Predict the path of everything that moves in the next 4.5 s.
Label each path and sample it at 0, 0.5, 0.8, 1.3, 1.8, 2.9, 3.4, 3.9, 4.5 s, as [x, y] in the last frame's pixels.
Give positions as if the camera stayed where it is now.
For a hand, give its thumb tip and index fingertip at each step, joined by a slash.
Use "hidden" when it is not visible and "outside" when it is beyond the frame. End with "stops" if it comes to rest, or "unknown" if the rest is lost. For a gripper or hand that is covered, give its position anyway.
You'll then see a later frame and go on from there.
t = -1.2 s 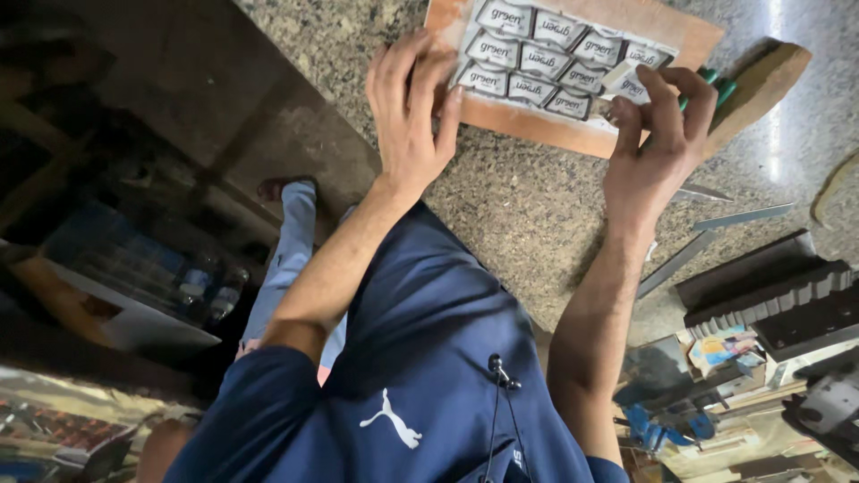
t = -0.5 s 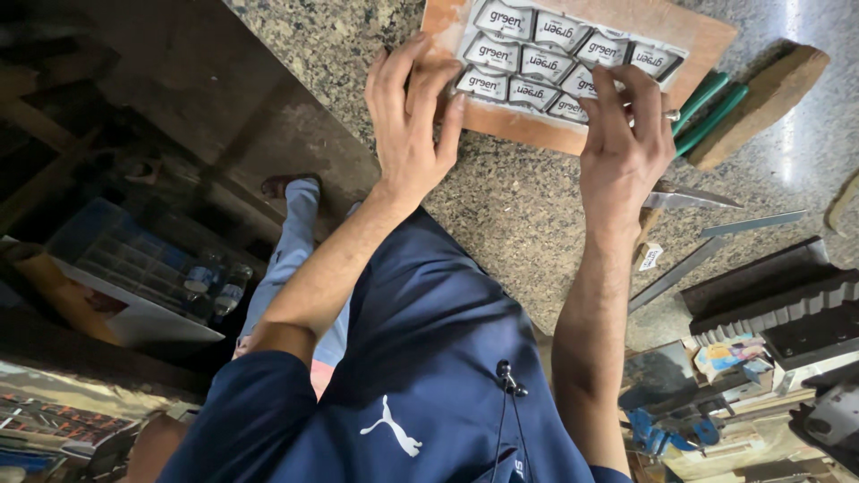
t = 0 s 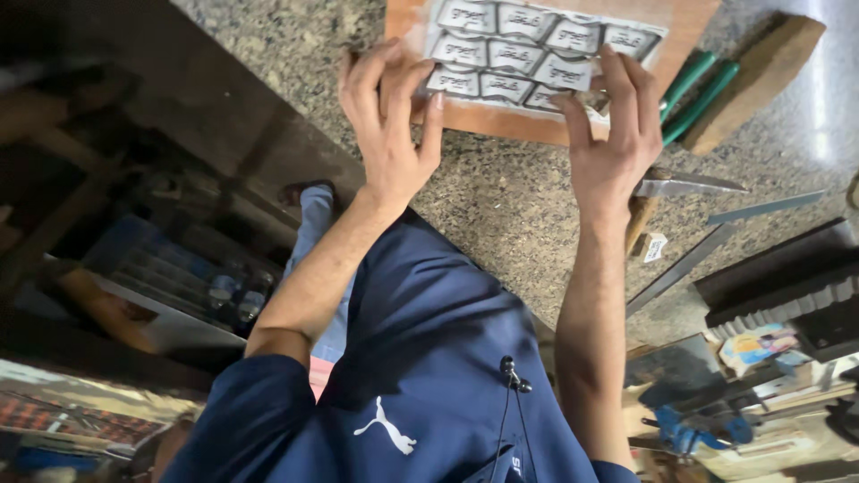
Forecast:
small white 'green' label cutout: [566, 72] [541, 78] [538, 81] [537, 79] [548, 68] [552, 73] [549, 39] [551, 47] [546, 41]
left hand: [438, 95]/[426, 66] [527, 97]/[545, 61] [519, 96]/[548, 64] [522, 94]/[540, 59] [532, 84]/[545, 49] [541, 91]/[552, 55] [538, 62]/[552, 19] [531, 70]/[554, 29] [531, 65]/[548, 26]
right hand: [562, 90]/[603, 59] [600, 187]/[632, 177] [581, 193]/[614, 183] [582, 193]/[617, 182] [589, 189]/[623, 178] stops

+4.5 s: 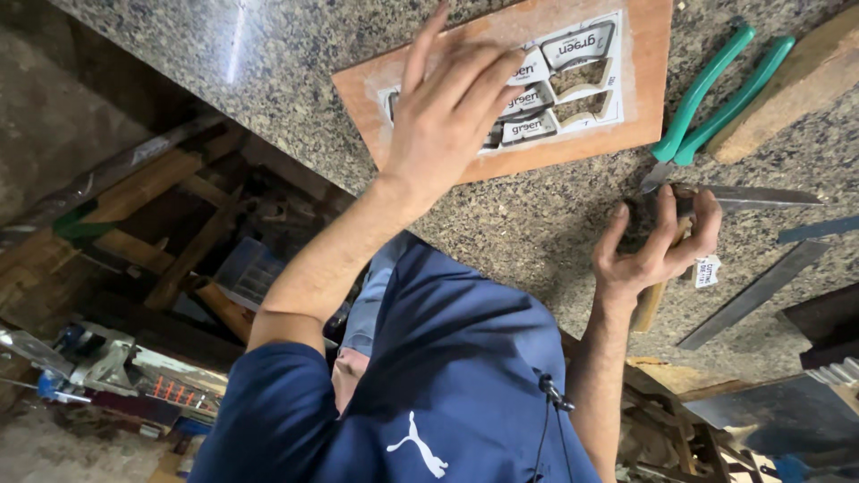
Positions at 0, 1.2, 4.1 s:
left hand: [514, 93]/[517, 55] [530, 77]/[513, 43] [478, 45]/[473, 44]
right hand: [629, 205]/[669, 191] [635, 199]/[678, 182] [593, 47]/[568, 41]

